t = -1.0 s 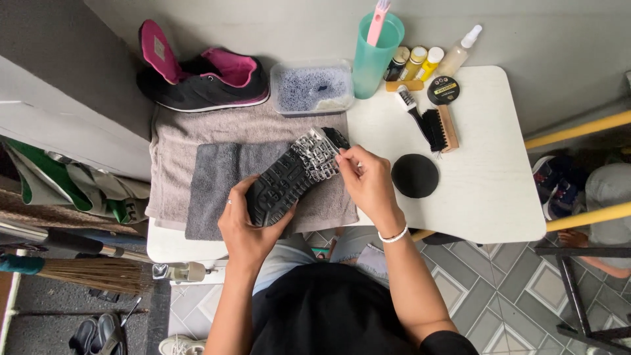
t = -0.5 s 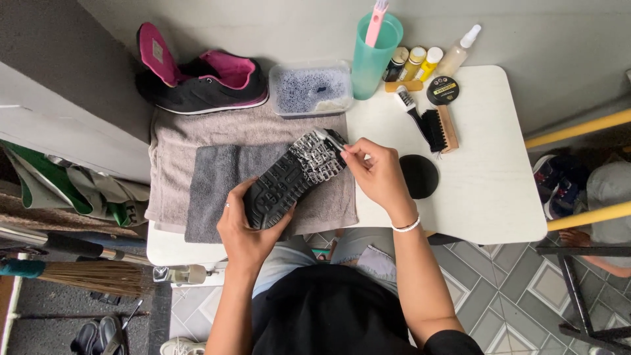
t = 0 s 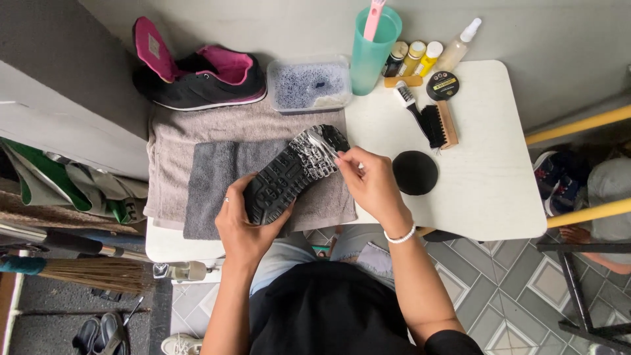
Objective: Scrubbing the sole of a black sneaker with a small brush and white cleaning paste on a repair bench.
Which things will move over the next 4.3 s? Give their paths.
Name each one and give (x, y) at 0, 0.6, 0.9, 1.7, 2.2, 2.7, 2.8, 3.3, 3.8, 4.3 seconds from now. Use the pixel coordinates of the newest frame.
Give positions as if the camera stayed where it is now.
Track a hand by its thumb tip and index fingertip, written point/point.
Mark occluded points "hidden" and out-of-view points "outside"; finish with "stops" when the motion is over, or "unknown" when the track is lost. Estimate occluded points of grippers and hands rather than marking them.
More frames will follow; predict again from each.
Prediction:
small white toothbrush: (332, 150) (330, 150) (337, 154) (337, 169) (337, 172) (334, 178) (335, 182) (330, 178) (330, 180) (338, 153)
right hand: (340, 162)/(337, 166) (338, 161)/(335, 167) (346, 169)/(345, 174) (348, 184)/(347, 192) (346, 186)/(343, 191) (344, 192)/(344, 199) (346, 196)/(348, 203) (338, 190)/(336, 196) (337, 192)/(335, 193) (340, 162)/(340, 172)

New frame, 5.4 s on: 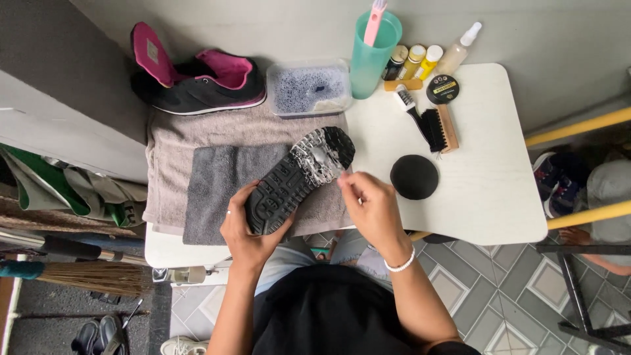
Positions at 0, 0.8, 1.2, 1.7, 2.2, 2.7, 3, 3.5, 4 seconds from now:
small white toothbrush: (336, 171) (347, 176) (360, 180) (351, 178) (337, 182) (345, 166) (332, 175) (337, 161) (333, 152)
right hand: (344, 184)/(338, 188) (352, 198)/(348, 202) (367, 196)/(365, 201) (357, 195)/(356, 197) (345, 194)/(344, 199) (354, 179)/(352, 184) (338, 186)/(340, 195) (343, 170)/(342, 179) (339, 163)/(339, 169)

